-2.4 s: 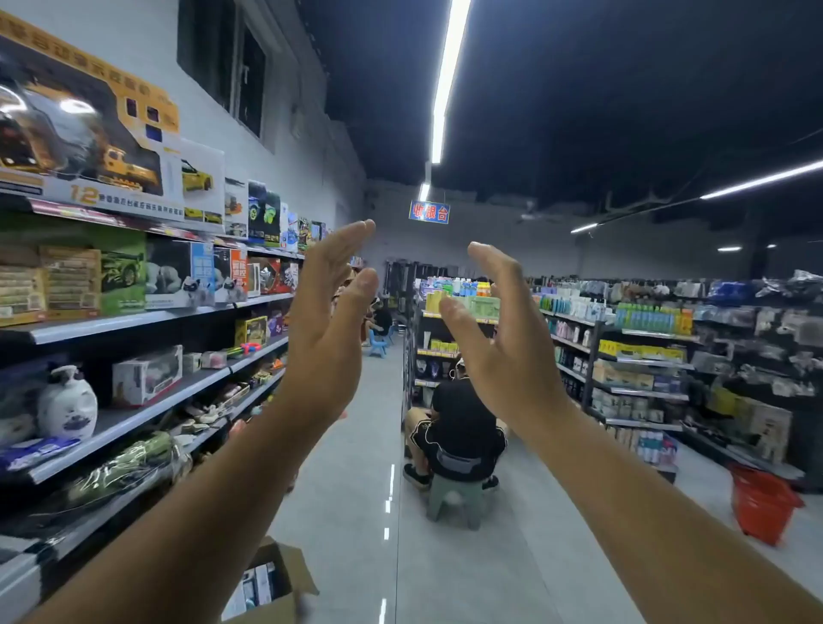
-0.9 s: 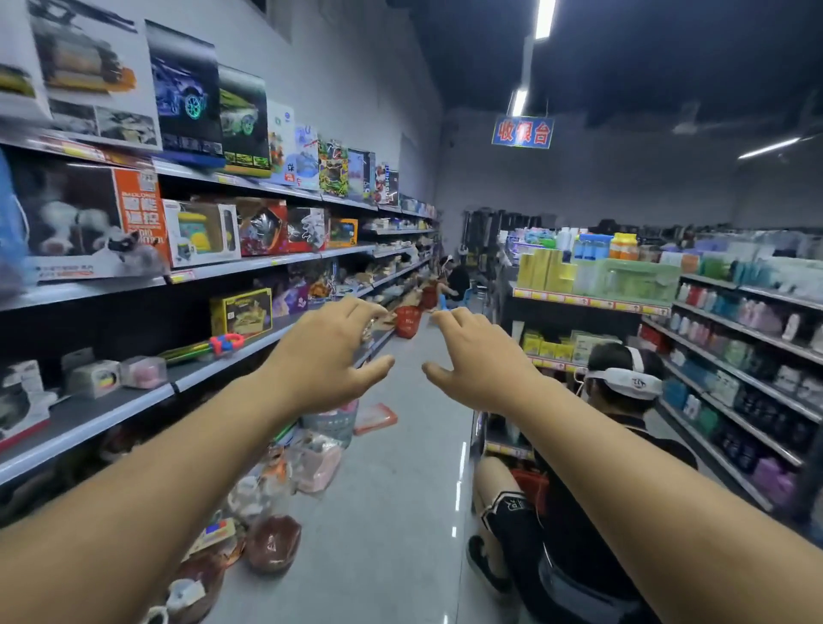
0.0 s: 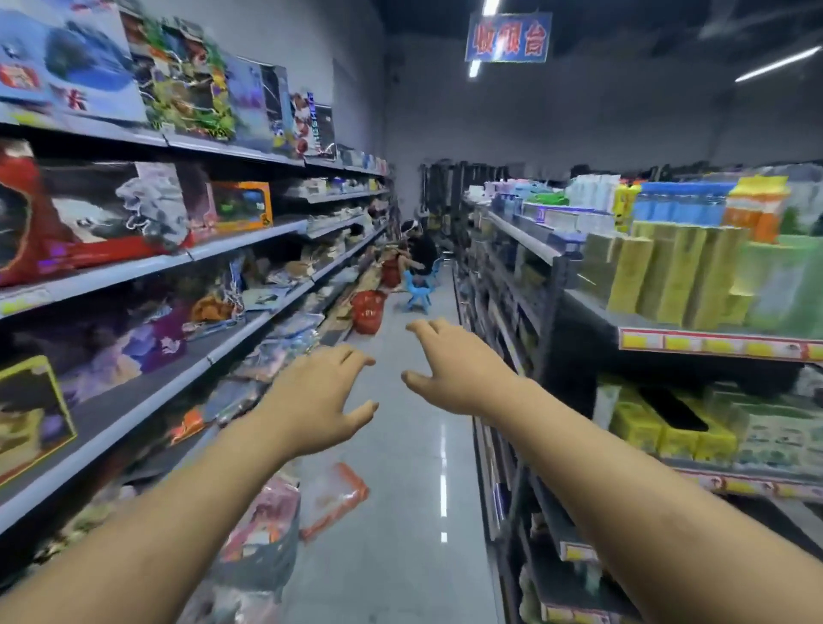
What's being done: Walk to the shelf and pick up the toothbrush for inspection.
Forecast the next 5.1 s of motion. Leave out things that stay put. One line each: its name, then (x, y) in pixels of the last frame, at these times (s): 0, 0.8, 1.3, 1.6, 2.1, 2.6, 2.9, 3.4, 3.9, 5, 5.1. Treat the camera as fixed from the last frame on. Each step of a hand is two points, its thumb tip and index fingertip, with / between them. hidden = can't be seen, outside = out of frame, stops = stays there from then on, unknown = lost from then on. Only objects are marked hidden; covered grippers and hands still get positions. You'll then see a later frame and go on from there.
left hand: (381, 402)/(374, 358) (405, 257)/(406, 246) (408, 232)/(407, 226) (408, 233)/(407, 229) (425, 230)/(425, 227) (426, 229)/(426, 227) (433, 230)/(435, 229) (450, 236)/(452, 236) (457, 242)/(460, 243) (459, 277)/(463, 278) (459, 275)/(462, 275)
right hand: (402, 372)/(414, 328) (413, 252)/(419, 239) (416, 235)/(420, 227) (414, 236)/(418, 229) (427, 232)/(432, 229) (430, 232)/(434, 229) (439, 233)/(444, 232) (454, 239)/(459, 239) (460, 245)/(466, 245) (462, 273)/(468, 272) (459, 272)/(465, 270)

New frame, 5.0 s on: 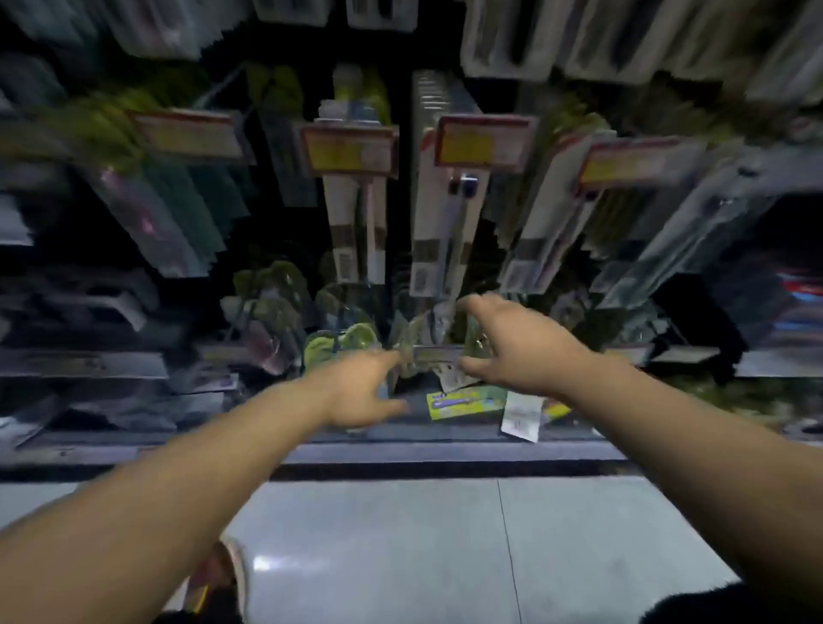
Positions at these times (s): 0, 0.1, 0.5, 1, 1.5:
left hand: (408, 406)/(395, 374) (415, 403)/(403, 371) (467, 436)/(446, 373) (428, 311)/(411, 272) (424, 224)/(407, 195)
right hand: (456, 363)/(459, 308) (457, 381)/(468, 315) (499, 440)/(537, 328) (465, 310)/(497, 245) (452, 249)/(477, 214)

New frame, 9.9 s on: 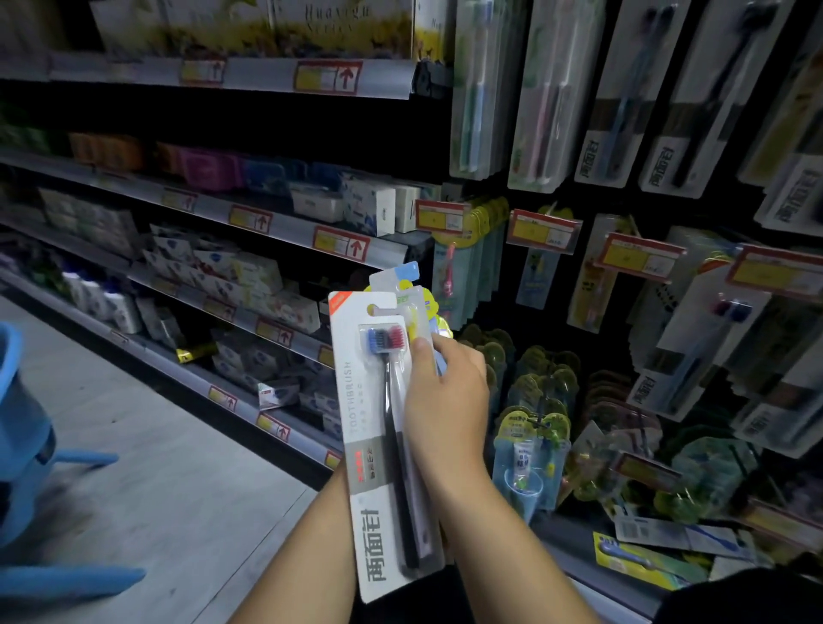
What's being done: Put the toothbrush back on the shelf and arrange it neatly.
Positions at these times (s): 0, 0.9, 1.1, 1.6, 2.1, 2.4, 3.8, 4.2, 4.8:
white toothbrush pack with dark brushes: (383, 444) (373, 468) (382, 475) (442, 408) (565, 336) (594, 282) hidden hidden (720, 83)
bunch of children's toothbrush packs: hidden hidden hidden (394, 403) (431, 379) (454, 347) hidden hidden (468, 363)
pink children's toothbrush in blue pack: hidden hidden hidden hidden (490, 354) (521, 319) hidden hidden (530, 333)
right hand: (427, 341)/(416, 336) (335, 371)/(360, 344) (343, 370)/(362, 357) (445, 297)/(455, 302) (579, 261)/(598, 220) (655, 212)/(649, 204) unknown

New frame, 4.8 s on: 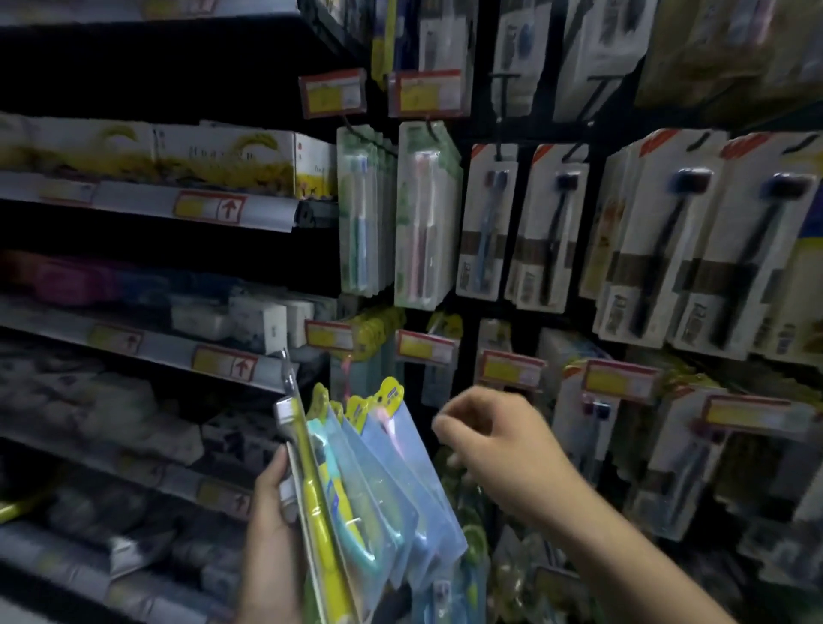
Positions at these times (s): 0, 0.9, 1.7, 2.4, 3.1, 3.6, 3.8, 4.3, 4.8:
bunch of children's toothbrush packs: (358, 502) (364, 507) (337, 513) (323, 513) (374, 476) (365, 461) (357, 472) (346, 491) (334, 498)
pink children's toothbrush in blue pack: (415, 466) (452, 455) (438, 431) (434, 424) (444, 382) (430, 371) (430, 371) (430, 371) hidden
blue children's toothbrush in blue pack: hidden (404, 476) (375, 478) (363, 479) (401, 451) (390, 435) (380, 436) (385, 427) (430, 422)
left hand: (274, 432)/(365, 408) (316, 441)/(362, 455) (279, 444)/(334, 467) (266, 444)/(326, 464) (315, 422)/(359, 427) (312, 410)/(355, 423) (306, 411)/(359, 418) (297, 426)/(353, 436) (285, 433)/(334, 459)
right hand: (435, 419)/(437, 430) (486, 465)/(469, 481) (439, 465)/(450, 453) (432, 446)/(447, 444) (447, 385)/(457, 391) (438, 390)/(437, 406) (416, 439)/(411, 461) (427, 477)/(419, 491) (457, 477)/(446, 487)

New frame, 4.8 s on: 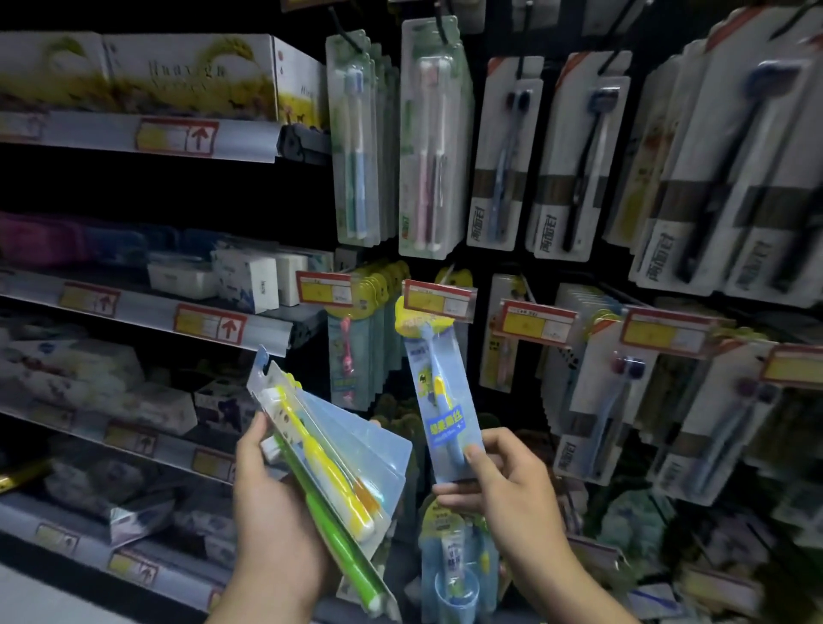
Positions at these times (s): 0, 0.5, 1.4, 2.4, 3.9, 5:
bunch of children's toothbrush packs: (332, 473) (320, 471) (350, 443) (335, 483) (358, 461) (374, 498)
blue children's toothbrush in blue pack: (440, 386) (442, 394) (445, 345) hidden hidden hidden
teal children's toothbrush in blue pack: (363, 440) (351, 441) (363, 407) (427, 388) (446, 339) (446, 339)
teal children's toothbrush in blue pack: hidden hidden (384, 441) (359, 453) (381, 432) (429, 395)
left hand: (273, 400)/(330, 429) (252, 400)/(313, 416) (289, 378)/(352, 387) (273, 404)/(338, 416) (300, 379)/(349, 395) (374, 422)/(397, 429)
right hand: (471, 446)/(458, 457) (461, 452)/(451, 466) (459, 388)/(450, 387) (458, 440)/(449, 451) (457, 382)/(482, 403) (470, 422)/(456, 447)

